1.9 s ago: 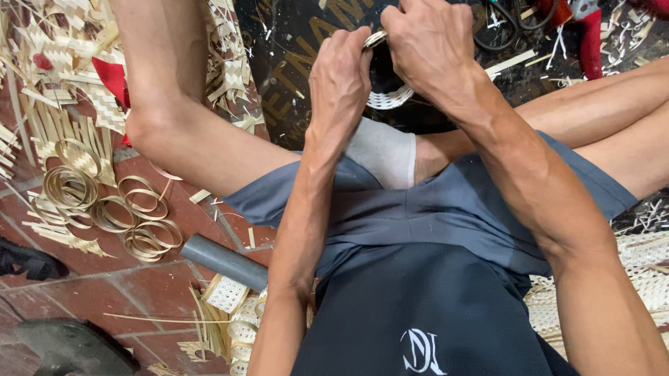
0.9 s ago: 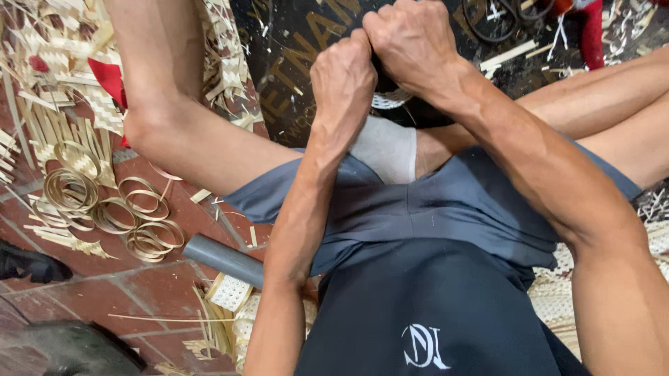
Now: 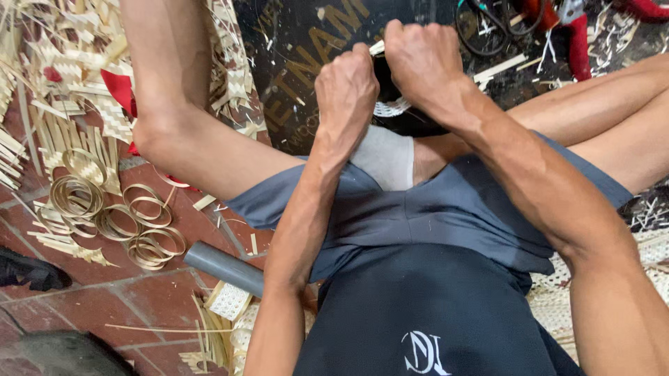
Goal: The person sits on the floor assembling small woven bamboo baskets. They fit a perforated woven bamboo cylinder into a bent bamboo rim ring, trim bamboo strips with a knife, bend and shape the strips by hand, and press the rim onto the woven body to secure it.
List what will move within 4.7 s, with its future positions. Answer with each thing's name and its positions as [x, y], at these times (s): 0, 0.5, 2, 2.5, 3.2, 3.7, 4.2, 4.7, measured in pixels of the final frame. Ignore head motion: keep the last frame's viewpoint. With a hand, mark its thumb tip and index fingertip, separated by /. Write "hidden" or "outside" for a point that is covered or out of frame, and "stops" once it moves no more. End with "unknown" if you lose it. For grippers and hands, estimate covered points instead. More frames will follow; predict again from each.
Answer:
perforated woven bamboo cylinder: [388, 86] [393, 80] [402, 87] [395, 88] [388, 97] [393, 85] stops
left hand: [365, 52]/[361, 61] [367, 54]/[366, 59] [388, 60]/[380, 53] [368, 115]/[356, 90] [316, 113]/[318, 103] [264, 105]/[265, 96] [279, 105]/[281, 97] [303, 104]/[307, 95]
right hand: [395, 50]/[398, 43] [416, 58]/[417, 46] [410, 109]/[419, 78] [419, 103]/[421, 80] [400, 105]/[402, 87] outside outside [576, 54]/[602, 59]

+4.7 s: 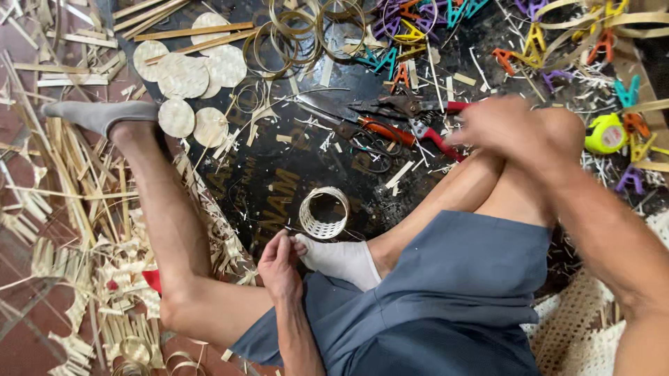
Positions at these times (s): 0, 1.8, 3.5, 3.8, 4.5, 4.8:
long flat bamboo strip: [201, 46] [201, 46] [201, 46] [194, 239] [280, 219] [294, 203]
knife with red-orange handle: [358, 118] [358, 118] [358, 118] [358, 118] [358, 118] [330, 88]
left hand: [283, 237]/[285, 229] [239, 210]/[239, 199] [233, 208]/[234, 196] [137, 271]/[145, 236] [268, 221]/[273, 214] [278, 219]/[281, 205]

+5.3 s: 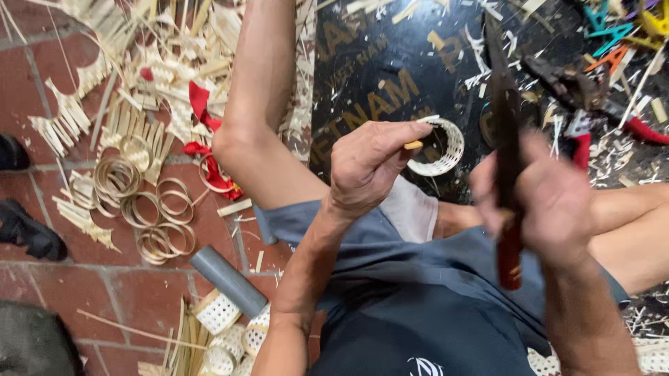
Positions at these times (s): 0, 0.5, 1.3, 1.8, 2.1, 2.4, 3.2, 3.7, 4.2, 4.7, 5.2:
long flat bamboo strip: [412, 145] [411, 167] [402, 140] [413, 114] [440, 131] [512, 217] [436, 73] [421, 58] [473, 164] [447, 201] [416, 193]
narrow bamboo splint: hidden hidden hidden hidden hidden hidden [433, 51] [409, 34] stops
knife with red-orange handle: [507, 162] [443, 219] [438, 200] [440, 182] [465, 210] [471, 233] [469, 135] [551, 85] [599, 183] [527, 277] [507, 285]
left hand: [414, 147]/[417, 132] [414, 168]/[413, 151] [399, 134]/[404, 120] [393, 120]/[405, 109] [392, 138]/[395, 126] [400, 171]/[406, 162] [399, 94]/[405, 95] [377, 74]/[382, 61] [476, 167]/[493, 160] [467, 212]/[483, 206] [462, 235]/[477, 225]
right hand: [543, 158]/[500, 167] [463, 205]/[425, 172] [434, 179]/[417, 133] [440, 157]/[429, 120] [477, 180]/[442, 136] [494, 228]/[448, 190] [480, 89]/[455, 78] [604, 18]/[550, 24] [555, 182]/[548, 146] [559, 274]/[493, 214] [531, 293]/[469, 256]

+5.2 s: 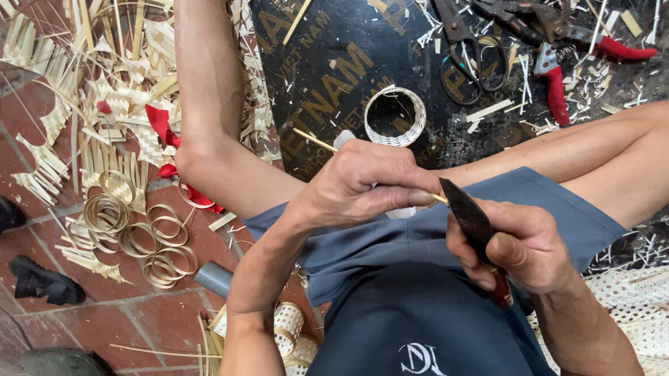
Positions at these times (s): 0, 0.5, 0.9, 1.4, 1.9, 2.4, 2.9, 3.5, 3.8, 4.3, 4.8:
long flat bamboo strip: [368, 165] [340, 184] [298, 219] [236, 248] [229, 227] [178, 173] [363, 106] [425, 40] [444, 100] [511, 174] [382, 211]
knife with red-orange handle: [479, 240] [452, 246] [391, 245] [339, 244] [430, 146] [512, 74] [591, 6] [594, 6] stops
gray plastic pipe: [251, 229] [251, 229] [251, 229] [251, 229] [251, 229] [251, 229] [251, 229] [229, 169] [192, 203] [375, 95] [437, 151]
left hand: [425, 198]/[437, 185] [402, 224]/[409, 206] [357, 241]/[352, 226] [172, 316]/[198, 274] [179, 253]/[217, 233] [185, 187]/[192, 172] [358, 134]/[369, 124] [247, 185]/[228, 187] [226, 209]/[222, 196] [347, 154]/[381, 136] [345, 221]/[384, 171]
right hand: [505, 244]/[445, 217] [480, 260]/[429, 229] [409, 253]/[373, 231] [348, 213]/[342, 234] [432, 107]/[433, 134] [335, 27]/[344, 24] [554, 11]/outside [498, 28]/[494, 37] [527, 68]/[518, 88] outside/[650, 167] [508, 17]/[496, 37]

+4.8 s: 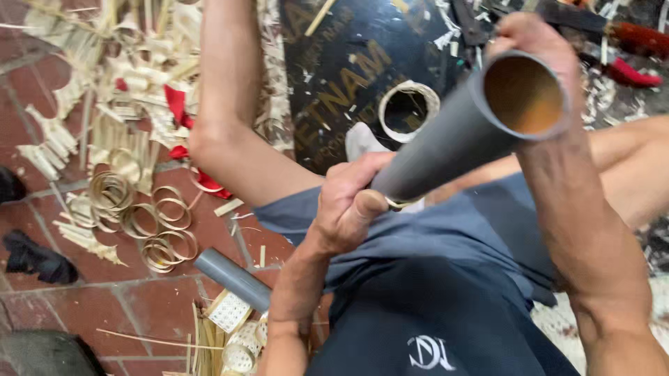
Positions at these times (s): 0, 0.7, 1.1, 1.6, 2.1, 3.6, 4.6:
long flat bamboo strip: [395, 203] [433, 192] [419, 169] [493, 149] [403, 156] [426, 150] [334, 99]
gray plastic pipe: [460, 141] [505, 218] [417, 125] [373, 98] [448, 198] [468, 107] [264, 91]
left hand: [371, 200]/[404, 162] [414, 226]/[430, 226] [380, 144]/[414, 150] [353, 134]/[379, 117] [424, 210]/[429, 262] [420, 163]/[418, 122] [275, 111]/[264, 107]
right hand: [525, 33]/[512, 50] [376, 166]/[382, 158] [477, 229]/[483, 205] [550, 158]/[527, 136] [387, 114]/[374, 134] [441, 157]/[447, 158] [343, 140]/[343, 135]

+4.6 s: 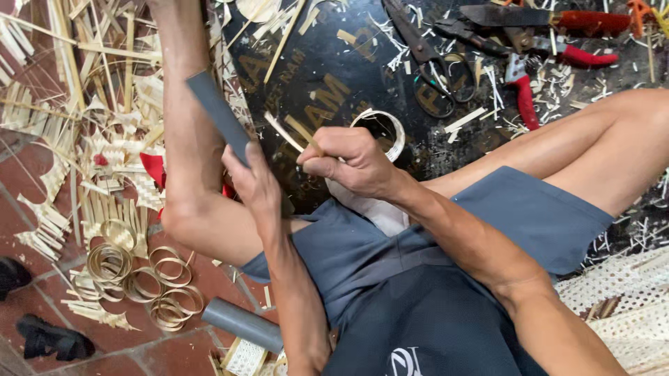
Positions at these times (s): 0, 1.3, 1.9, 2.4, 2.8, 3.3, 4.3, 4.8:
long flat bamboo strip: [293, 134] [345, 184] [351, 175] [365, 188] [354, 206] [345, 219] [346, 221] [282, 214]
gray plastic pipe: [232, 134] [244, 141] stops
dark metal pliers: [481, 40] [479, 31] [521, 65] [395, 192] [393, 208] [384, 225] [414, 206] [427, 176]
left hand: [247, 150]/[238, 147] [345, 192]/[350, 183] [347, 183]/[353, 174] [368, 195]/[366, 184] [366, 208]/[360, 206] [361, 219]/[355, 221] [296, 224]/[286, 209] [230, 200]/[236, 177]
right hand: [310, 171]/[310, 166] [508, 49]/[511, 34] [510, 54]/[505, 40] [415, 216]/[398, 172] [409, 226]/[396, 198] [399, 249]/[384, 227] [412, 215]/[406, 189] [432, 194]/[423, 159]

